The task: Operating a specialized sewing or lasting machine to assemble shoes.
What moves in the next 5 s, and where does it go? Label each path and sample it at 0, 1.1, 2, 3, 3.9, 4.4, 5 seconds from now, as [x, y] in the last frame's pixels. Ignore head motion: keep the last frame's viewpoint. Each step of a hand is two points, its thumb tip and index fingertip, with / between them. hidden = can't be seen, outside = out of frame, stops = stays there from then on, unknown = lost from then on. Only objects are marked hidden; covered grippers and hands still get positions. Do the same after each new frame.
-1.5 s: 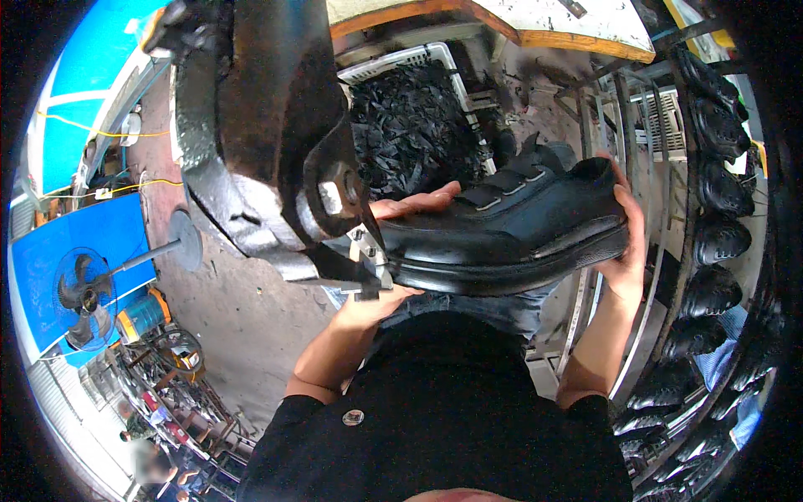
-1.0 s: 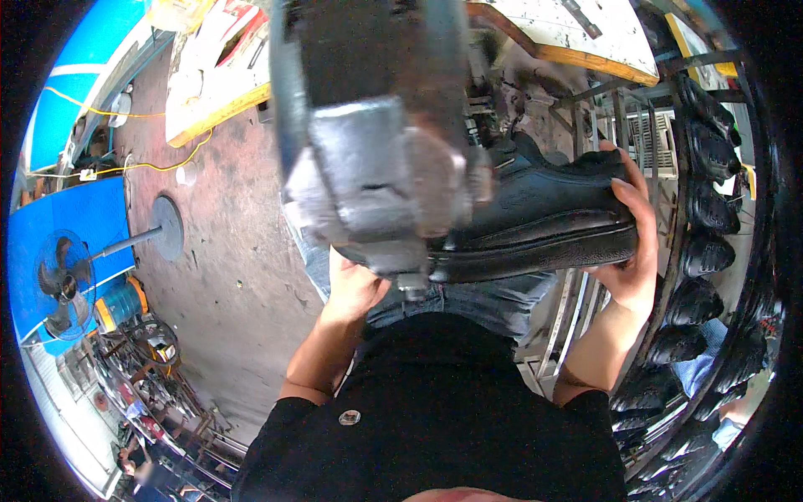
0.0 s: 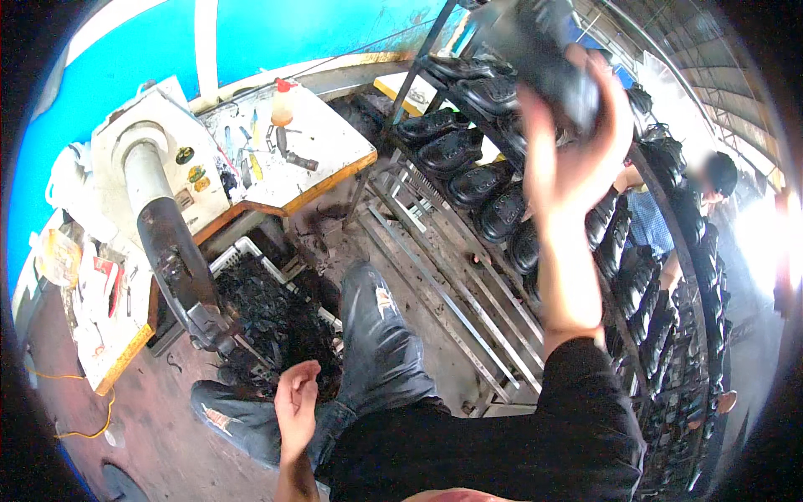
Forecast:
black leather shoe: [548, 63] [626, 103] hidden hidden hidden hidden hidden
black leather shoe: hidden [671, 162] [360, 345] [308, 348] [278, 371] [288, 365] [315, 329]
left hand: [311, 384]/[306, 366] [348, 377]/[349, 358] [329, 406]/[289, 358] [272, 423]/[216, 386] [287, 394]/[239, 356] [302, 388]/[270, 354] [281, 390]/[258, 369]
right hand: [517, 93]/[571, 61] [673, 179]/[691, 161] [437, 301]/[416, 270] [373, 314]/[358, 266] [302, 378]/[275, 334] [318, 380]/[289, 318] [375, 327]/[347, 258]

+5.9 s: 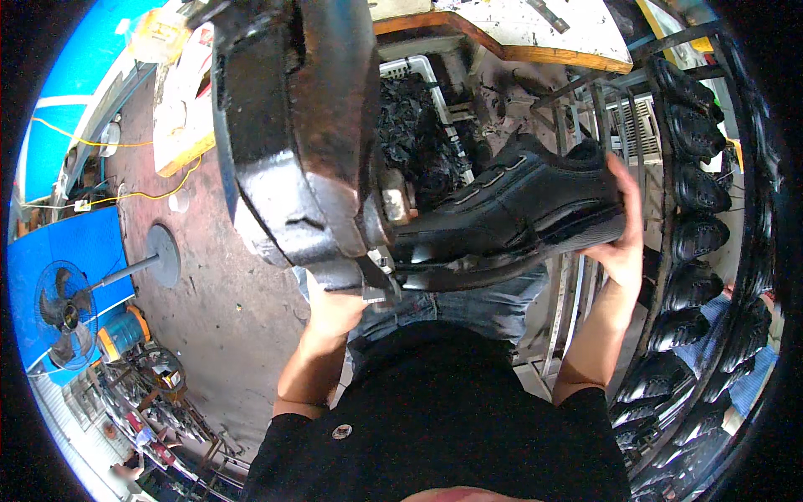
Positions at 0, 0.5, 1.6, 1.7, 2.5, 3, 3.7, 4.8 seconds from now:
black leather shoe: [502, 220] [496, 228] [404, 259] [405, 259] [420, 246] [410, 227] [423, 238] [499, 236]
left hand: [391, 282]/[371, 227] [346, 273]/[338, 226] [384, 286]/[367, 219] [384, 285]/[366, 219] [389, 301]/[327, 225] [409, 291]/[368, 205] [420, 305]/[391, 230] [406, 284]/[394, 228]
right hand: [573, 259]/[608, 159] [555, 292]/[623, 159] [418, 299]/[400, 205] [417, 300]/[398, 205] [451, 285]/[449, 215] [437, 274]/[446, 239] [462, 276]/[473, 200] [579, 304]/[628, 212]

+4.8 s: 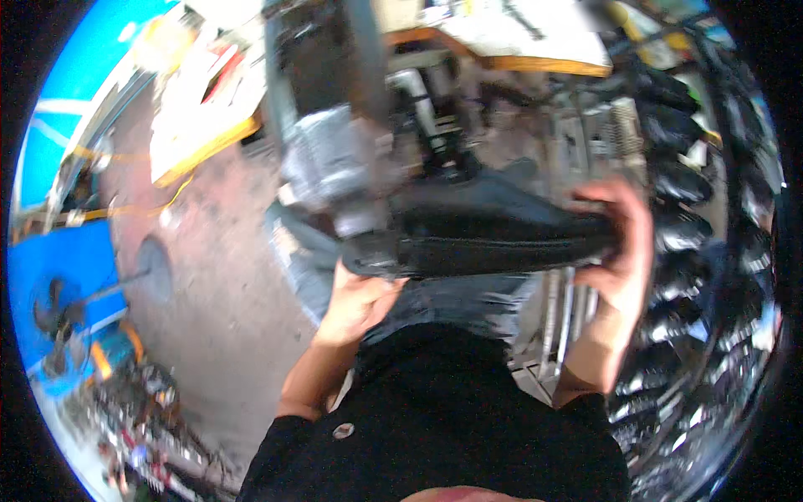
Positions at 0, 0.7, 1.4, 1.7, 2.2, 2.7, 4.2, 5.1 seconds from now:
black leather shoe: hidden hidden hidden [489, 249] [484, 222] [429, 215] [406, 246] [448, 222]
left hand: [394, 282]/[379, 232] [401, 240]/[402, 222] [435, 261]/[442, 228] [397, 286]/[385, 201] [407, 301]/[359, 198] [341, 295]/[309, 199] [408, 292]/[389, 221] [393, 295]/[374, 221]

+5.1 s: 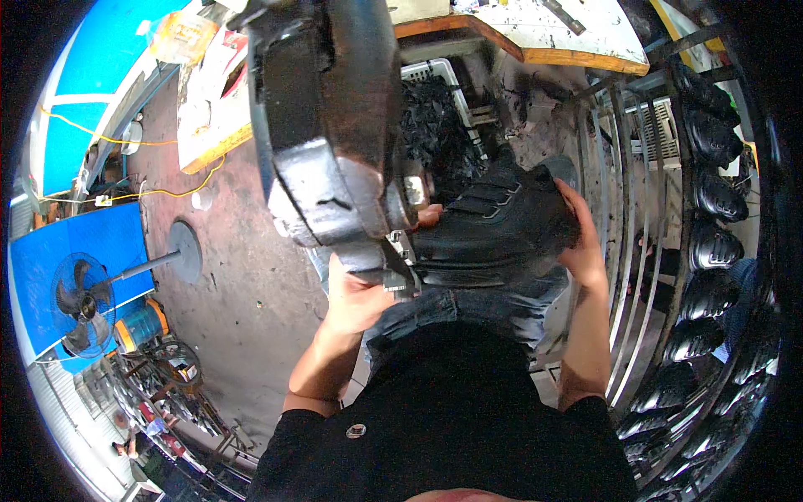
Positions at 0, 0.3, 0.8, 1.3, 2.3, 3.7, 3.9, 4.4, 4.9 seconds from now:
black leather shoe: [489, 226] [493, 228] [519, 221] [532, 237] [387, 239] [436, 226] [433, 230] [445, 242] [428, 229]
left hand: [423, 303]/[411, 222] [445, 313]/[433, 226] [383, 259]/[391, 225] [384, 234]/[378, 196] [360, 295]/[309, 223] [430, 287]/[395, 224] [423, 270]/[398, 237] [440, 307]/[398, 219] [425, 300]/[376, 213]
right hand: [537, 251]/[555, 184] [533, 252]/[546, 187] [580, 264]/[616, 177] [661, 246]/[667, 186] [445, 297]/[452, 199] [461, 254]/[467, 220] [457, 254]/[462, 232] [494, 273]/[507, 258] [455, 285]/[465, 261]

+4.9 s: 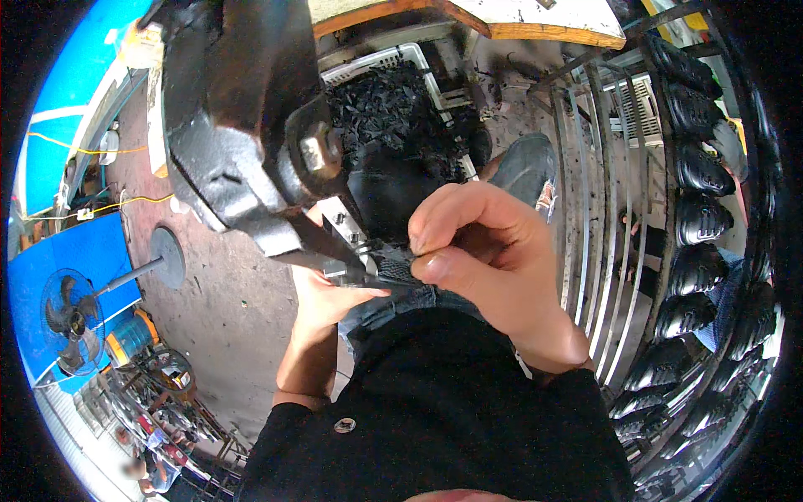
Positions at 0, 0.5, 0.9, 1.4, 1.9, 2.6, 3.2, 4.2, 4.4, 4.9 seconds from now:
black leather shoe: [389, 213] [423, 223] [432, 221] [461, 223] [471, 206] [481, 217] [465, 225] [411, 222] [416, 223] [402, 225]
left hand: [394, 288]/[339, 202] [396, 290]/[337, 203] [411, 288]/[361, 199] [403, 271]/[367, 198] [397, 278]/[356, 214] [420, 303]/[410, 291] [389, 327]/[374, 286] [414, 273]/[384, 190] [413, 274]/[386, 190] [353, 244]/[384, 200]
right hand: [417, 271]/[425, 245] [447, 252]/[464, 189] [479, 251]/[485, 196] [548, 247]/[555, 189] [571, 226]/[592, 158] [634, 182]/[559, 101] [614, 195]/[547, 119] [428, 252]/[411, 188] [433, 251]/[407, 191] [421, 252]/[405, 194]

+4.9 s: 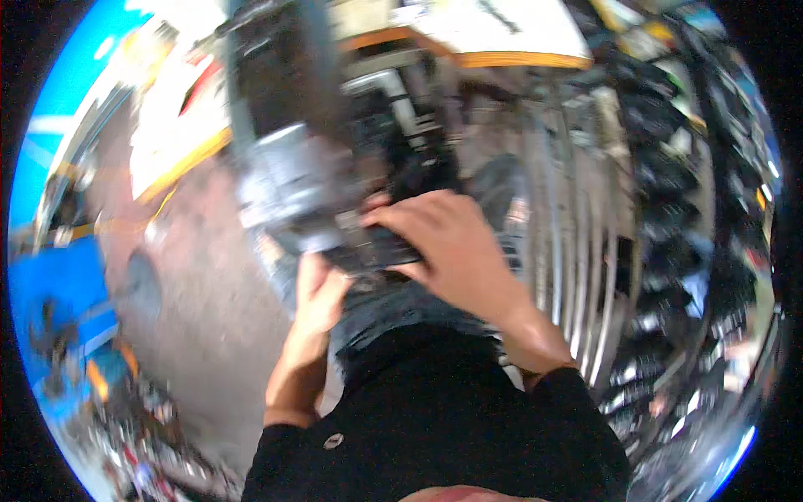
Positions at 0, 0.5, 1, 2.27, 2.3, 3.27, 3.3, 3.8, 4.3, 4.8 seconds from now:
black leather shoe: hidden hidden hidden [460, 225] [461, 223] [347, 239] [348, 240] [359, 255] [388, 245] [431, 220]
left hand: [341, 263]/[364, 223] [401, 254]/[415, 243] [403, 270]/[415, 259] [415, 309]/[352, 197] [415, 310]/[349, 195] [273, 305]/[237, 232] [272, 305]/[234, 233] [366, 293]/[322, 227] [390, 295]/[363, 234] [370, 289]/[354, 226]

